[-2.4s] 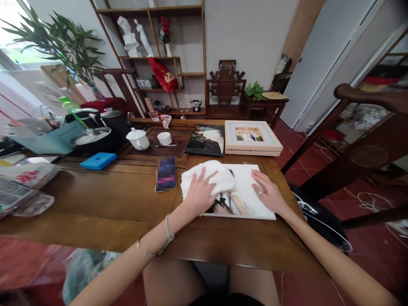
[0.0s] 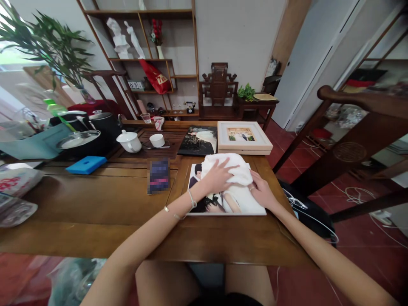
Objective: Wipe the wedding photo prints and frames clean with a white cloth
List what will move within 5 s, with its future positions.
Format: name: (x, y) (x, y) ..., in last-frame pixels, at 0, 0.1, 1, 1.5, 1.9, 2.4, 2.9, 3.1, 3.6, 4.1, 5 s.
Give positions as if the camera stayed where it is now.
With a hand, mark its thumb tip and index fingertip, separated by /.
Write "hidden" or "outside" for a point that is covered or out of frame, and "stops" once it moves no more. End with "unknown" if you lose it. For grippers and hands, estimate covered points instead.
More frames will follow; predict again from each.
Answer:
white cloth: (226, 170) (225, 168) (221, 182) (219, 170) (224, 206) (197, 182) (199, 178) (198, 172) (200, 193) (197, 170) (199, 177)
left hand: (235, 185)/(237, 180) (233, 180)/(235, 175) (231, 202)/(232, 197) (232, 182)/(231, 178) (228, 224)/(231, 216) (201, 200)/(204, 198) (204, 193)/(206, 191) (205, 184)/(208, 181) (206, 212)/(210, 211) (206, 182)/(208, 176) (206, 191)/(208, 189)

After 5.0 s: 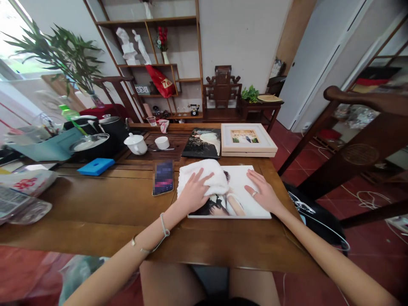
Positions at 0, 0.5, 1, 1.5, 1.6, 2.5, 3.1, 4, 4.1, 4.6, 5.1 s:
white cloth: (203, 179) (202, 177) (216, 216) (207, 182) (211, 202) (215, 219) (222, 193) (242, 219) (244, 223) (227, 170) (225, 189)
left hand: (210, 194)/(211, 192) (210, 192)/(212, 189) (218, 235)/(224, 227) (216, 200)/(219, 196) (216, 222)/(223, 217) (217, 232)/(227, 231) (231, 213)/(234, 209) (255, 238)/(255, 229) (258, 248)/(256, 238) (225, 179)/(231, 179) (223, 202)/(233, 202)

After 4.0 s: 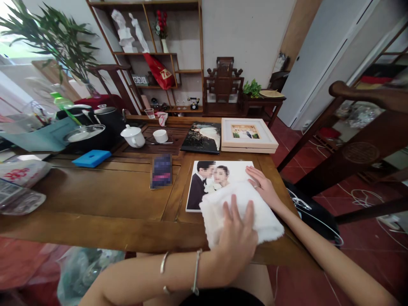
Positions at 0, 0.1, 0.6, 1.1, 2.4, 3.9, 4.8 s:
white cloth: (239, 214) (242, 218) (226, 165) (224, 184) (205, 178) (203, 163) (202, 167)
left hand: (252, 232)/(252, 224) (254, 242)/(253, 233) (224, 174)/(229, 174) (221, 197)/(231, 197) (210, 197)/(212, 195) (208, 173)/(212, 169) (209, 179)/(211, 175)

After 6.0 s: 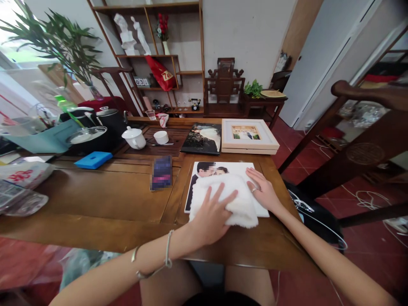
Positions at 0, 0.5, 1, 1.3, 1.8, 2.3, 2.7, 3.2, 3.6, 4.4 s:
white cloth: (223, 201) (227, 178) (226, 182) (225, 173) (223, 175) (228, 166) (201, 171) (208, 186) (203, 183) (201, 178)
left hand: (230, 224)/(230, 217) (236, 196)/(235, 192) (236, 201)/(236, 194) (229, 189)/(232, 186) (229, 190)/(233, 185) (239, 178)/(238, 174) (207, 188)/(211, 186) (207, 205)/(213, 205) (205, 200)/(210, 201) (205, 195)/(208, 195)

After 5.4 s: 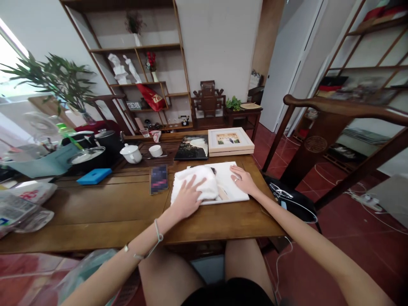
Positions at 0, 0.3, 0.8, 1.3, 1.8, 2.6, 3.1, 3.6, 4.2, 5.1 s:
white cloth: (194, 184) (196, 185) (201, 195) (193, 174) (192, 177) (192, 175) (202, 198) (193, 173) (192, 172) (203, 167)
left hand: (200, 199)/(203, 198) (200, 199)/(203, 199) (205, 210)/(210, 209) (201, 186)/(204, 183) (196, 190)/(202, 187) (196, 187)/(200, 188) (207, 215)/(210, 212) (198, 186)/(200, 186) (198, 183)/(200, 182) (213, 175)/(212, 173)

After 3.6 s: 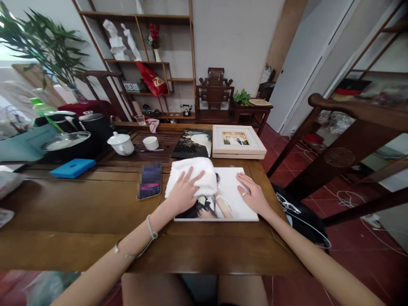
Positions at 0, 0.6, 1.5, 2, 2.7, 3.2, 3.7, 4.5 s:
white cloth: (192, 178) (191, 175) (205, 171) (212, 198) (228, 222) (217, 179) (216, 190) (215, 210)
left hand: (197, 195)/(199, 193) (197, 191)/(200, 189) (215, 183)/(215, 178) (219, 220)/(220, 214) (243, 245)/(240, 233) (222, 198)/(224, 195) unknown

